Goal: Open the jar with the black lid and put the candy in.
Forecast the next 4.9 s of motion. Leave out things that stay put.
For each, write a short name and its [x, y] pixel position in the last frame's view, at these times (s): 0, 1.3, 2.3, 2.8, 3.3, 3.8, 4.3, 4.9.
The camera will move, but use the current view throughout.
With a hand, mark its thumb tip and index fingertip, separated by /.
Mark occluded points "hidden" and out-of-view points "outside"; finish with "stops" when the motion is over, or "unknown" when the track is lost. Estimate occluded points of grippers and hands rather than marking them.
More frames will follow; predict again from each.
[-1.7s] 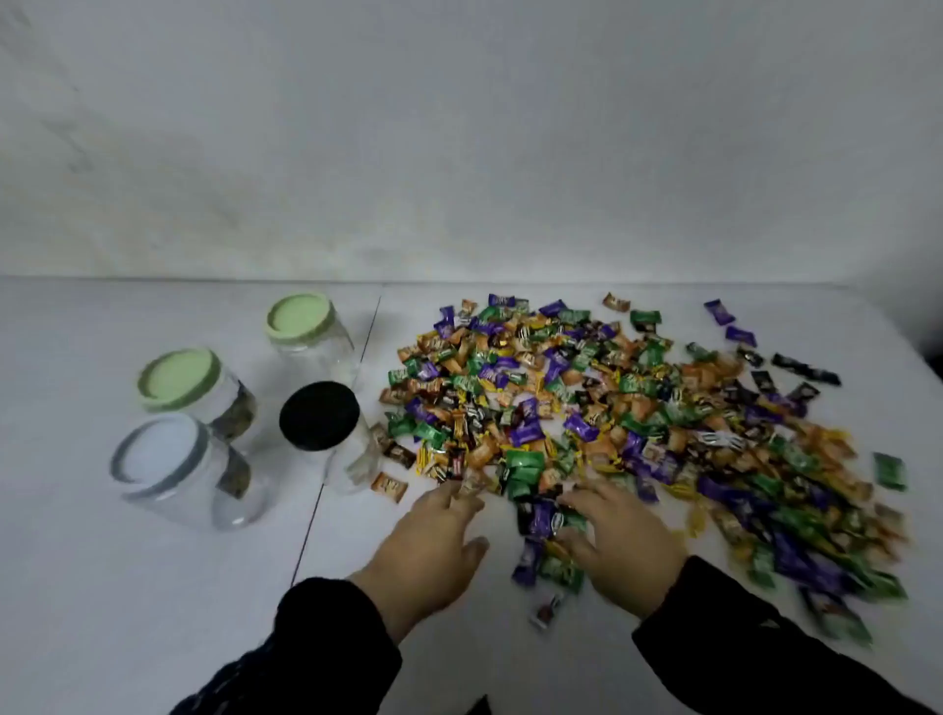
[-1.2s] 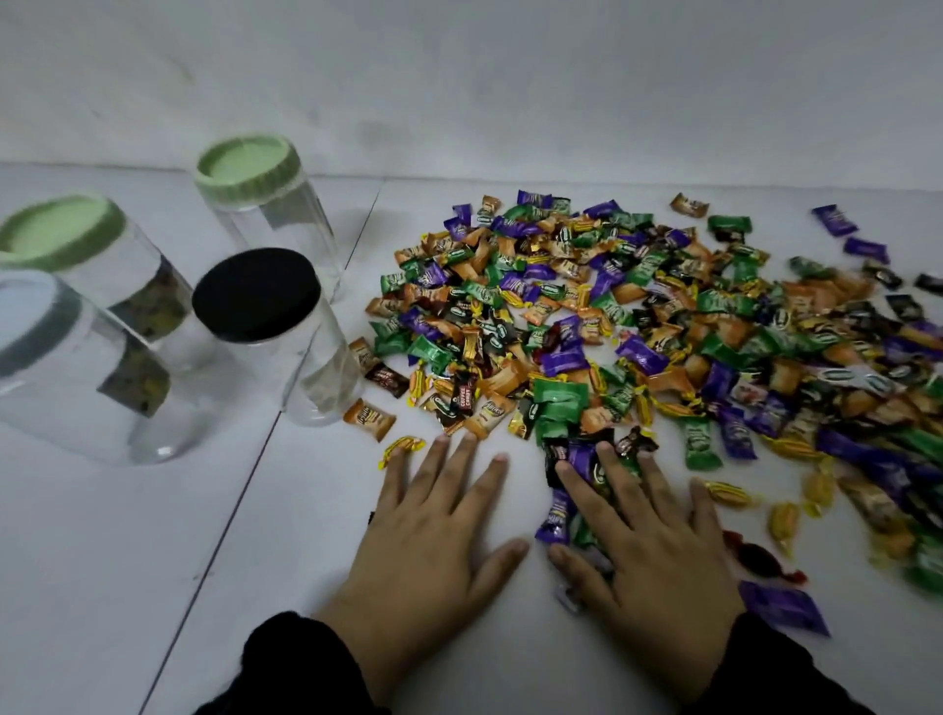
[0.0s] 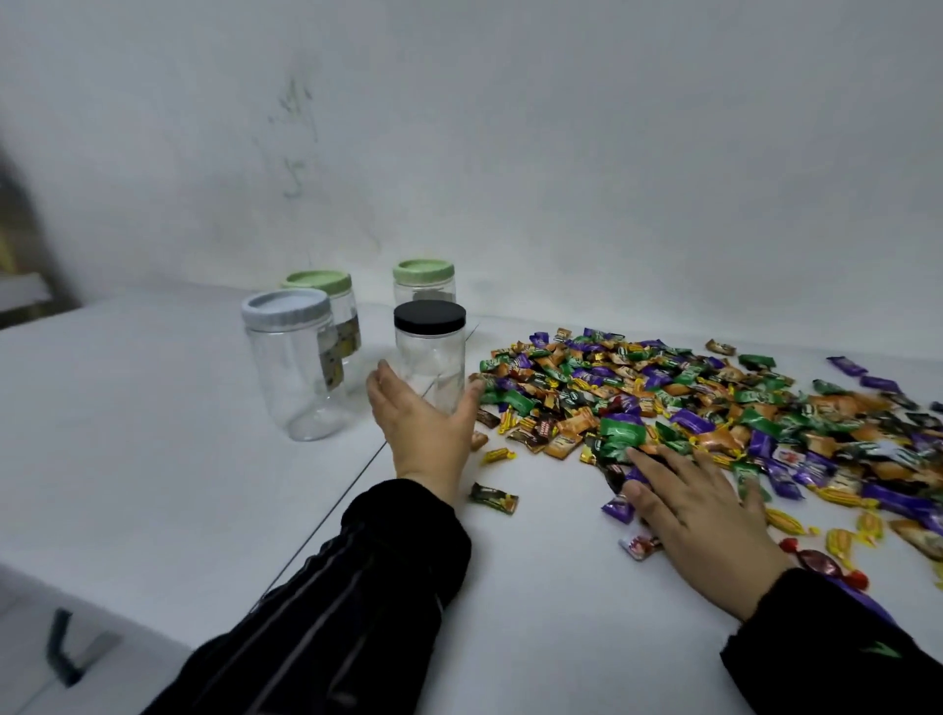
clear plastic jar with torn white label: [432, 363] [663, 452] [642, 451] [644, 453] [649, 457] stops
black jar lid: [429, 315] [745, 418] [728, 460] [737, 463] [745, 468] [749, 469] [855, 503] outside
left hand: [475, 381]/[385, 365] [657, 496]/[641, 397] [637, 487]/[634, 395] [641, 489]/[640, 397] [645, 485]/[642, 401] [649, 476]/[644, 398] [661, 497]/[632, 401] [684, 520]/[634, 410]
right hand: [633, 476]/[626, 443] [741, 400]/[709, 399] [702, 432]/[681, 434] [733, 412]/[682, 444] [728, 414]/[685, 453] [730, 420]/[681, 448] [786, 526]/[807, 409] [919, 636]/outside

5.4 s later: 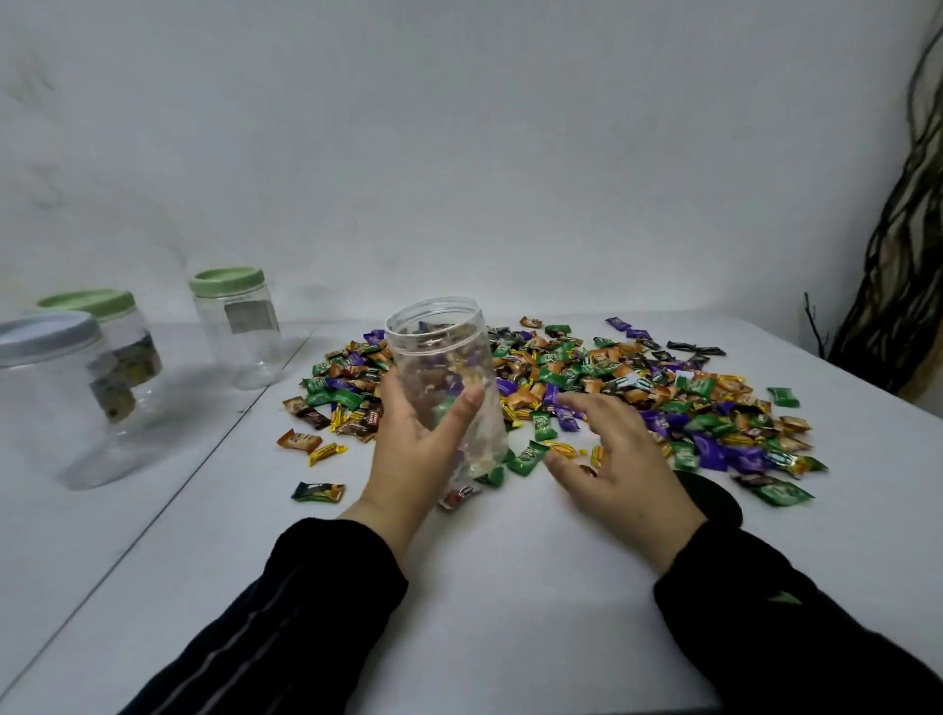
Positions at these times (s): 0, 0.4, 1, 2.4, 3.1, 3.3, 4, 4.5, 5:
clear plastic jar with torn white label: [448, 386] [488, 378] [533, 360] [498, 398] [491, 400] [478, 408] [458, 416] [478, 392] [468, 391]
left hand: [482, 385]/[439, 363] [461, 402]/[473, 388] [480, 421]/[461, 411] [419, 472]/[362, 421] [388, 392]/[379, 413] [371, 350]/[372, 374] [322, 326]/[375, 348] [378, 413]/[338, 392] [360, 413]/[367, 402]
right hand: [532, 461]/[544, 393] [486, 452]/[515, 367] [530, 425]/[557, 344] [513, 461]/[521, 359] [505, 459]/[512, 359] [499, 466]/[499, 364] [485, 476]/[473, 374] [493, 455]/[501, 361] [483, 446]/[495, 354]

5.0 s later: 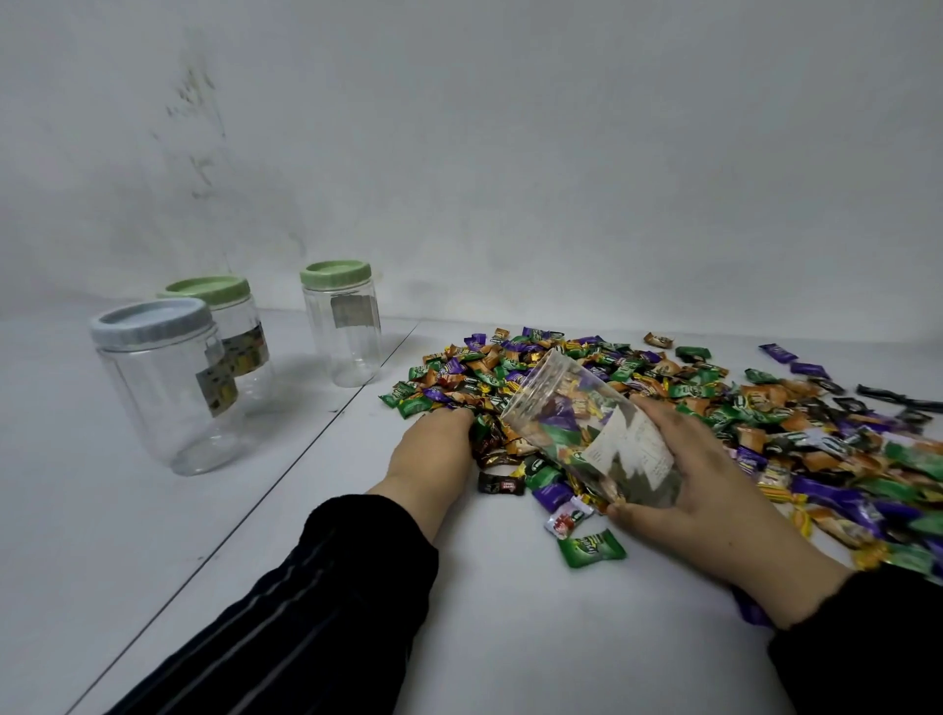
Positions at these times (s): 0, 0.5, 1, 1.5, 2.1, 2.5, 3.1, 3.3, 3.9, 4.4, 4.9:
clear plastic jar with torn white label: [592, 432] [592, 435] [583, 444] [579, 447] [662, 410] [646, 426] [605, 447] [603, 443] [654, 412] [672, 412] [635, 435]
left hand: [456, 434]/[464, 420] [495, 438]/[475, 427] [500, 357]/[494, 364] [470, 335]/[504, 382] [577, 496]/[582, 451] [508, 445]/[533, 420] [526, 386]/[529, 386] [519, 367]/[533, 416] [521, 439]/[535, 416] [593, 481]/[581, 444] [526, 392]/[515, 415]
right hand: [607, 508]/[632, 389] [609, 509]/[632, 389] [604, 525]/[613, 397] [602, 529]/[608, 402] [670, 487]/[702, 379] [667, 509]/[685, 386] [632, 521]/[632, 396] [628, 518]/[633, 392] [677, 490]/[695, 377] [697, 488]/[714, 379] [666, 513]/[672, 390]

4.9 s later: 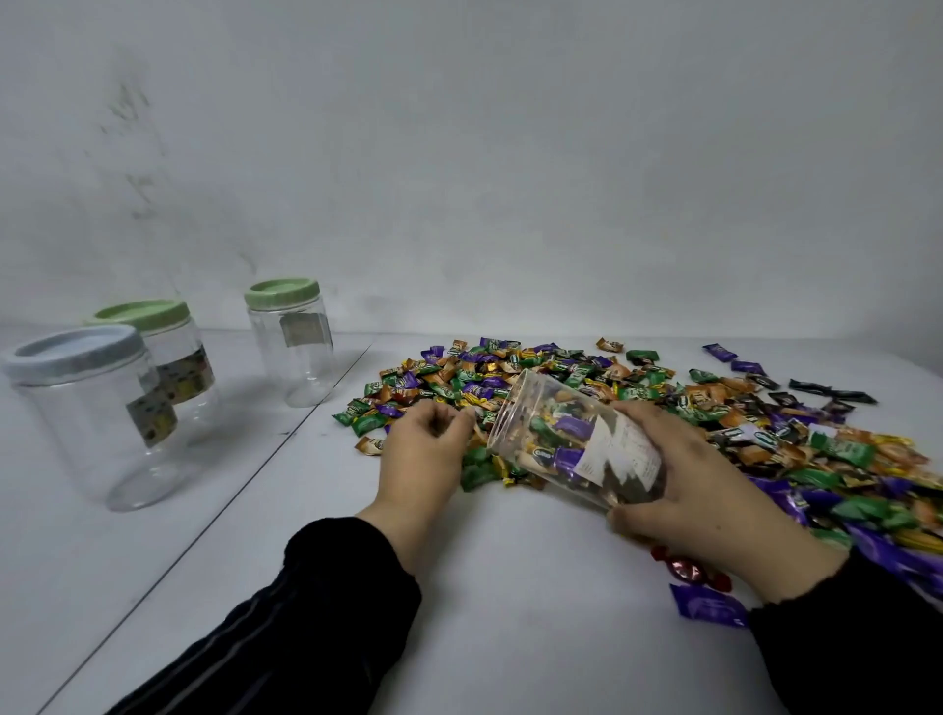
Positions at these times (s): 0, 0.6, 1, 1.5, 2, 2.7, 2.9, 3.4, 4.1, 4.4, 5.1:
clear plastic jar with torn white label: [578, 441] [548, 444] [616, 407] [716, 364] [695, 375] [621, 406] [583, 438] [566, 455] [590, 425] [632, 432] [645, 447]
left hand: [473, 404]/[463, 428] [456, 359]/[491, 365] [501, 447]/[512, 411] [704, 616]/[688, 499] [665, 536]/[657, 518] [516, 412]/[527, 411] [488, 386]/[502, 388] [470, 369]/[483, 372] [467, 405]/[488, 401] [499, 541]/[479, 467] [563, 441]/[543, 457]
right hand: [609, 515]/[610, 395] [567, 523]/[569, 409] [596, 477]/[636, 403] [666, 423]/[741, 380] [668, 449]/[731, 389] [640, 490]/[654, 380] [616, 505]/[610, 395] [605, 513]/[593, 399] [610, 509]/[632, 398] [636, 527]/[670, 412] [658, 540]/[698, 421]

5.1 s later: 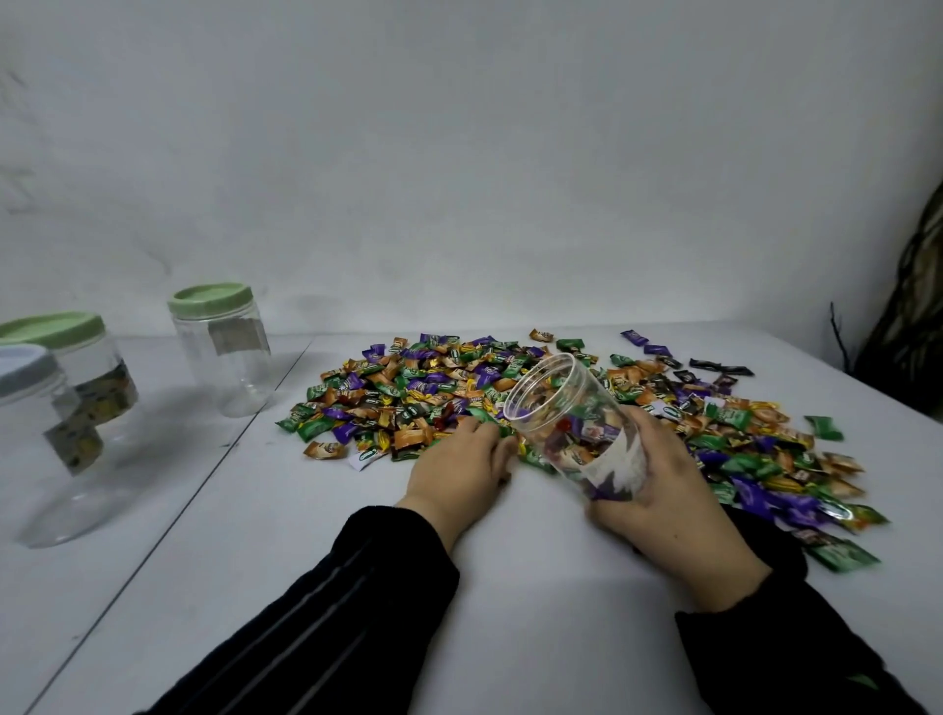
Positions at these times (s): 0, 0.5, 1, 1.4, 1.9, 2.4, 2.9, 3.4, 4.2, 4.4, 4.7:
clear plastic jar with torn white label: [578, 429] [544, 446] [561, 428] [593, 432] [781, 428] [798, 434] [768, 426] [724, 432] [767, 419] [810, 416] [825, 421]
black jar lid: [769, 543] [769, 543] [769, 543] [769, 543] [769, 543] [769, 543] [769, 543] [769, 543] [769, 543] [769, 543] [731, 523]
left hand: [507, 429]/[490, 445] [469, 348]/[476, 392] [509, 328]/[521, 344] [511, 292]/[557, 315] [682, 544]/[678, 476] [673, 488]/[676, 453] [674, 448]/[651, 440] [630, 296]/[645, 326] [661, 408]/[678, 415] [725, 483]/[735, 463] [716, 472]/[715, 448]
right hand: [591, 508]/[619, 403] [566, 506]/[577, 400] [560, 505]/[595, 402] [596, 507]/[633, 406] [754, 516]/[826, 422] [750, 509]/[828, 430] [746, 499]/[813, 413] [733, 503]/[772, 409] [774, 490]/[829, 406] [798, 491]/[874, 409] [815, 498]/[882, 411]

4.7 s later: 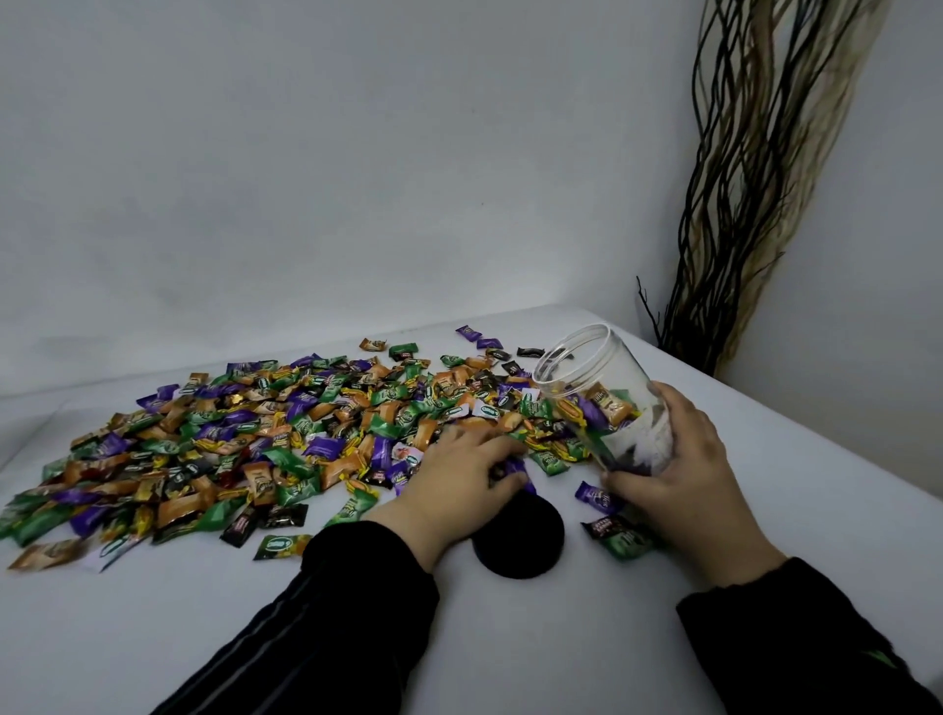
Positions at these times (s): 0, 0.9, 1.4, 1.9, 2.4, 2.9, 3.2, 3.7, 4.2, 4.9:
clear plastic jar with torn white label: [606, 402] [554, 424] [584, 411] [717, 406] [781, 395] [848, 423] [816, 428] [832, 433] [839, 419] [806, 406]
black jar lid: [519, 535] [507, 491] stops
small purple wrapped candy: [597, 497] [597, 497] [597, 497] [597, 497] [597, 497] [597, 497] [597, 497] [597, 497] [597, 497] [706, 449]
green and yellow wrapped candy: hidden hidden hidden hidden hidden [755, 480] [755, 480] [755, 480] [755, 480] [703, 451]
green and orange wrapped candy: hidden hidden hidden [692, 512] [676, 496] [638, 445] [774, 307] [845, 337] hidden hidden
left hand: [523, 471]/[525, 444] [467, 323]/[470, 342] [488, 359]/[505, 353] [690, 551]/[671, 463] [689, 499]/[657, 480] [665, 433]/[643, 446] [786, 298]/[770, 335] [822, 347]/[818, 357] [744, 375]/[748, 361] [689, 453]/[670, 422]
right hand: [605, 480]/[647, 385] [565, 497]/[594, 395] [591, 488]/[626, 388] [711, 484]/[763, 399] [737, 466]/[801, 399] [815, 501]/[894, 419] [798, 505]/[874, 417] [799, 500]/[872, 412] [818, 496]/[887, 420] [780, 474]/[847, 398]

